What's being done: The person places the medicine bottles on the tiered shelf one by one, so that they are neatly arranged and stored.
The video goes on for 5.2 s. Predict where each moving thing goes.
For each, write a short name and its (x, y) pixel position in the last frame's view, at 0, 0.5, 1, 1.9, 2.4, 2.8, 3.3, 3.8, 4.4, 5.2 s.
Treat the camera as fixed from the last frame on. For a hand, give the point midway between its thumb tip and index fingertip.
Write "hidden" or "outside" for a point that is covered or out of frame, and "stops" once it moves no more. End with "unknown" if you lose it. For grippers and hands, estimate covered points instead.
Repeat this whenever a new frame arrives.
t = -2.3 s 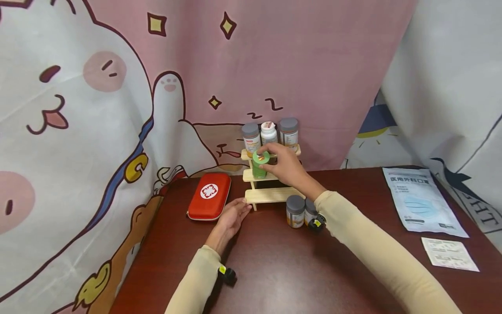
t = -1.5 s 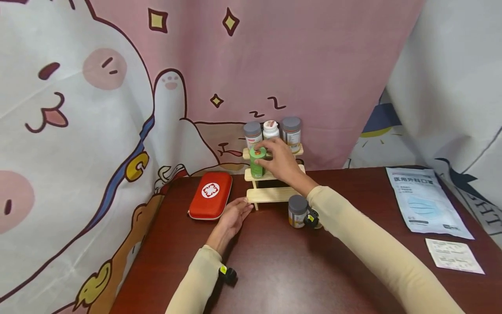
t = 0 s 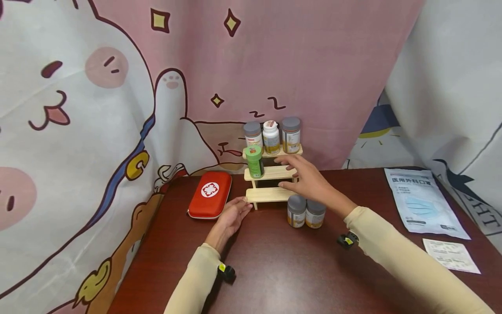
gray-capped medicine bottle with orange label: (315, 214) (315, 214) (315, 214) (315, 213) (315, 213) (317, 209) (317, 189) (303, 172) (290, 163) (278, 163)
right hand: (282, 172) (304, 186) (317, 201) (321, 208) (320, 208) (323, 204) (322, 184) (310, 166) (297, 159) (284, 157)

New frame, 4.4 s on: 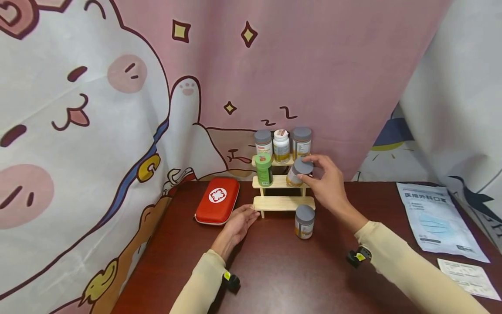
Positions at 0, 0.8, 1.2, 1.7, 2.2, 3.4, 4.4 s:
gray-capped medicine bottle with orange label: (300, 172) (288, 171) (285, 170) stops
right hand: (307, 168) (294, 165) (290, 162) (288, 161) (287, 161) (307, 203) (308, 217)

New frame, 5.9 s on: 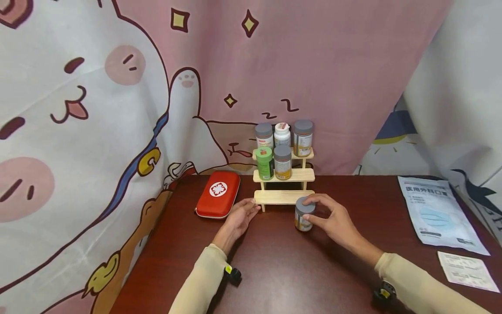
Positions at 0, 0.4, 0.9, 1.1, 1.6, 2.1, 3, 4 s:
gray-capped medicine bottle with orange label: (304, 215) (307, 204) (308, 192) (309, 186) (310, 174) (310, 164) (306, 163) (305, 163)
right hand: (311, 210) (314, 198) (314, 185) (315, 180) (317, 169) (316, 160) (310, 157) (310, 155)

